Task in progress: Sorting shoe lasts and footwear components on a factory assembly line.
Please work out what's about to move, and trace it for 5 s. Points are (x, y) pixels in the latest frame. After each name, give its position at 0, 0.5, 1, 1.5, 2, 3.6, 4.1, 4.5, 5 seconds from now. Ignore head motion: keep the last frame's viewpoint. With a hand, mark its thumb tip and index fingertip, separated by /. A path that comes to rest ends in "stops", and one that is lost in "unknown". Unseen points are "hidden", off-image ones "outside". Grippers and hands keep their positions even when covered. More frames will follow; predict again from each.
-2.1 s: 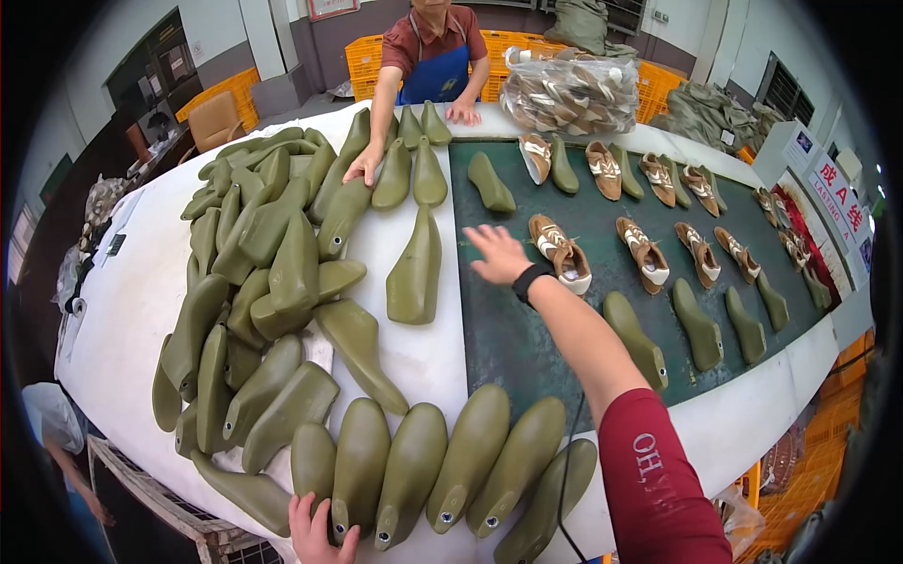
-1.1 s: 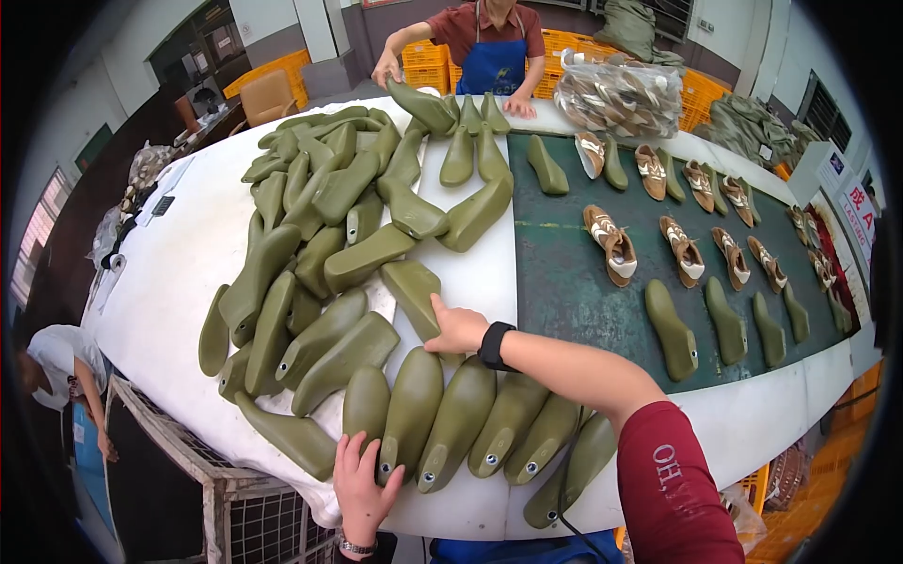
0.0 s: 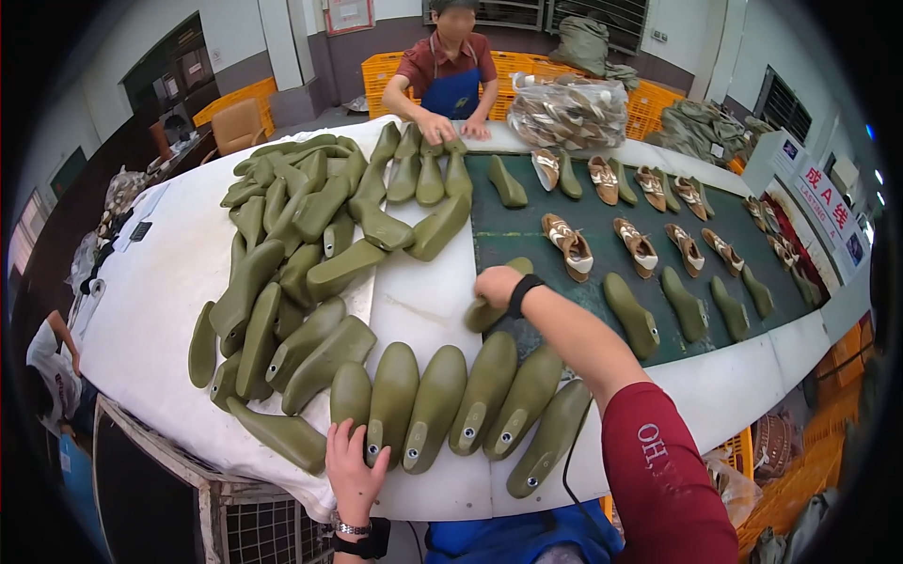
green shoe last: (498, 293) (532, 290) (541, 304) (574, 316) stops
brown and white sneaker upper: hidden hidden hidden hidden hidden (641, 443) (636, 433) (622, 441) (609, 456)
left hand: (385, 454)/(362, 431) (376, 453)/(356, 433) (377, 446)/(358, 427) (349, 429)/(332, 412) (343, 426)/(321, 408) (593, 488)/(605, 452) unknown
right hand: (490, 299)/(483, 299) (529, 320)/(522, 292) (557, 342)/(552, 313) (685, 520)/(679, 527) (616, 535)/(612, 536) (604, 455)/(621, 414) (632, 451)/(641, 418) (632, 450)/(636, 418) (630, 458)/(632, 423)

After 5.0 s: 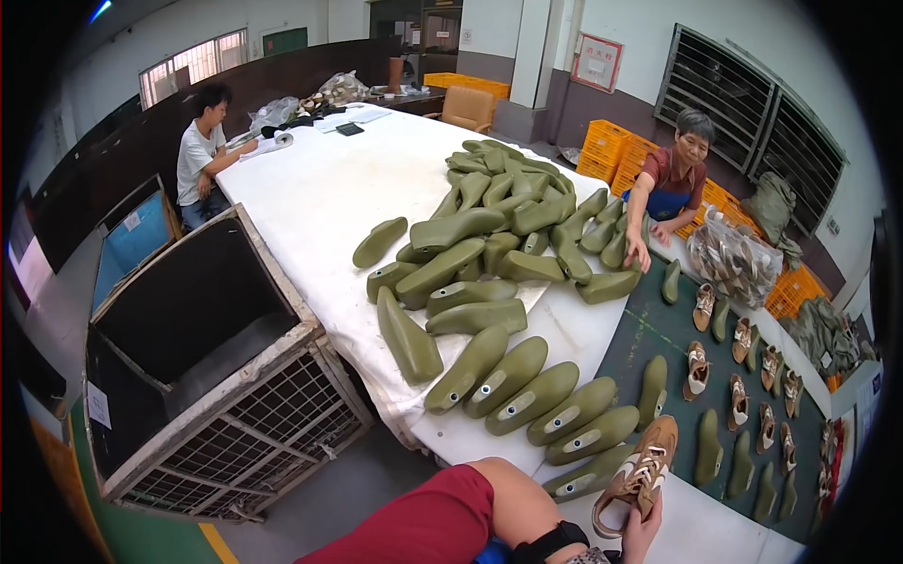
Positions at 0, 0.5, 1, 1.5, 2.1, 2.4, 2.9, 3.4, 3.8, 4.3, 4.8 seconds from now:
brown and white sneaker upper: (639, 475) (640, 477) (639, 476) (640, 479) (636, 501) (644, 500) (688, 374) (661, 338) (678, 351) stops
right hand: (636, 508)/(653, 485) (635, 508)/(652, 486) (634, 510)/(650, 489) (632, 515)/(652, 491) (621, 526)/(650, 509) (594, 542)/(607, 532) (687, 404)/(690, 400) (646, 360)/(650, 344) (620, 444)/(617, 429) (560, 486)/(569, 487) (581, 477)/(597, 458)

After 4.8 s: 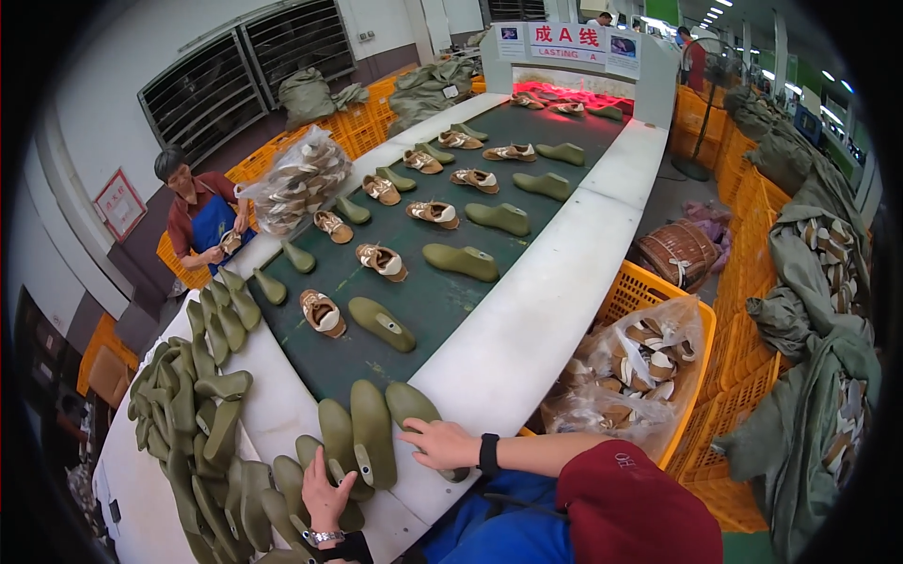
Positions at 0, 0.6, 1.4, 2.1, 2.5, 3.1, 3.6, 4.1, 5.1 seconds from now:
green shoe last: (420, 420) (420, 420) (420, 420) (420, 420) (420, 420) (420, 420) (447, 429) (364, 367) (326, 373)
left hand: (354, 479)/(318, 451) (354, 483)/(327, 453) (382, 497)/(345, 479) (371, 499)/(344, 482) (372, 497)/(345, 482) (377, 489)/(350, 476) (383, 493)/(355, 480) (384, 493)/(357, 480) (380, 503)/(352, 489)
right hand: (419, 453)/(401, 436) (409, 454)/(362, 437) (412, 470)/(375, 468) (406, 473)/(374, 464) (403, 474)/(380, 465) (408, 465)/(401, 459) (484, 455)/(456, 428) (385, 378)/(363, 356) (383, 419)/(366, 409)

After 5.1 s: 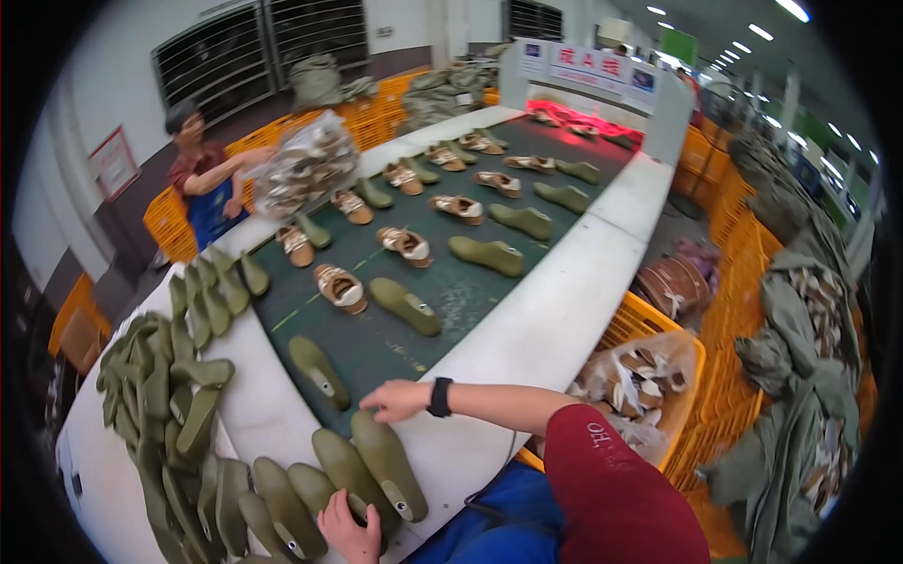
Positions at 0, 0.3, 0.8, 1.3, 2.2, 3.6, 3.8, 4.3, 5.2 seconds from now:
green shoe last: (249, 563) (249, 563) (249, 563) (249, 563) (249, 563) (256, 516) stops
green shoe last: (235, 491) (235, 491) (235, 491) (235, 491) (235, 491) (235, 491) (233, 494) (202, 459) (255, 414)
left hand: (370, 509)/(342, 492) (373, 501)/(347, 484) (378, 496)/(351, 481) (368, 496)/(343, 485) (303, 514)/(281, 508) (271, 543)/(255, 529) (246, 530)/(222, 522) (193, 475)/(180, 477) (263, 458)/(231, 419)
right hand: (382, 421)/(364, 408) (496, 460)/(480, 447) (435, 500)/(406, 474) (416, 515)/(406, 495) (416, 479)/(395, 445) (412, 476)/(399, 448) (412, 477)/(399, 449) (407, 478)/(394, 450) (398, 486)/(387, 461)

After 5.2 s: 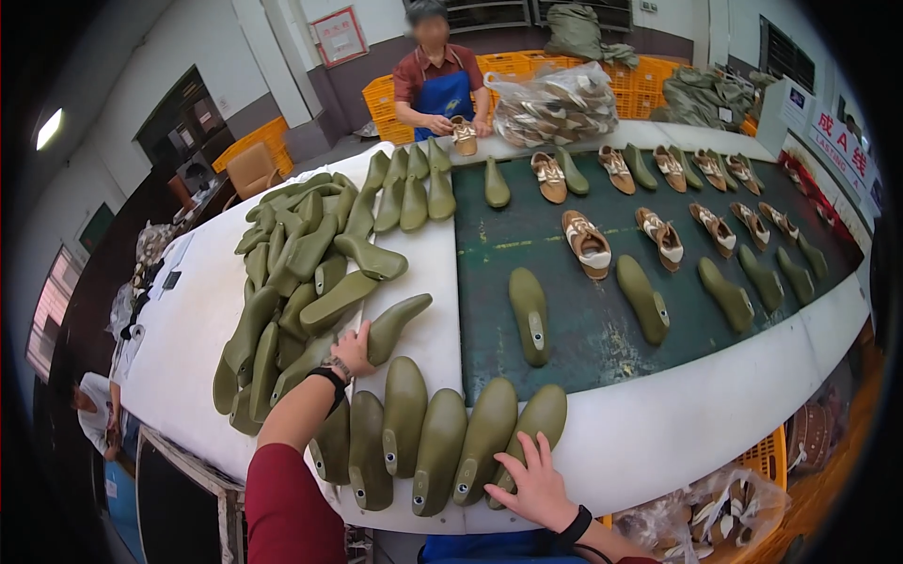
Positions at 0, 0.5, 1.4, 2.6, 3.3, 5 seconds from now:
green shoe last: (392, 327) (396, 311) (407, 316) stops
left hand: (374, 372)/(364, 320) (390, 342)/(385, 326) (377, 468)/(374, 433) (592, 553)/(631, 494) (531, 516)/(533, 465) (509, 531)/(527, 525)
right hand: (490, 486)/(500, 457) (486, 485)/(497, 457) (710, 533)/(711, 529) (655, 559)/(698, 528) (562, 540)/(581, 505) (554, 535)/(553, 525)

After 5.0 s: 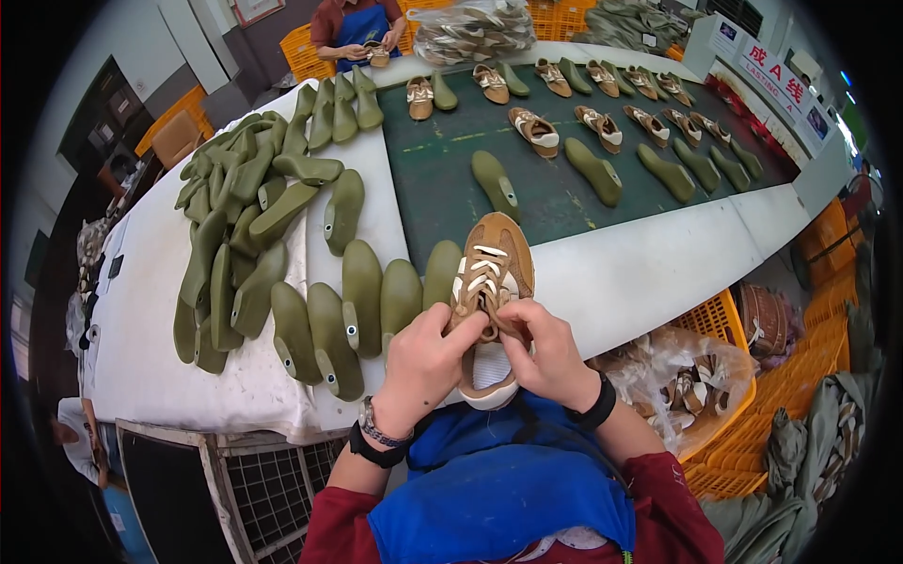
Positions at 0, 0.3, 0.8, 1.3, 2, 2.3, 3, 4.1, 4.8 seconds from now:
brown and white sneaker upper: (491, 300) (478, 296) (460, 218) (445, 154) (445, 146) stops
left hand: (464, 339)/(478, 321) (458, 343)/(477, 326) (406, 321)/(380, 276) (365, 364)/(338, 337) (359, 357)/(338, 336) (350, 341)/(326, 317) (379, 324)/(351, 310) (392, 322)/(377, 312) (406, 313)/(389, 308)
right hand: (507, 333)/(500, 313) (516, 313)/(528, 277) (492, 283)/(485, 253) (461, 175)/(452, 157) (549, 323)/(542, 307) (481, 341)/(478, 313) (476, 328)/(475, 313) (479, 324)/(476, 312) (491, 315)/(488, 302)

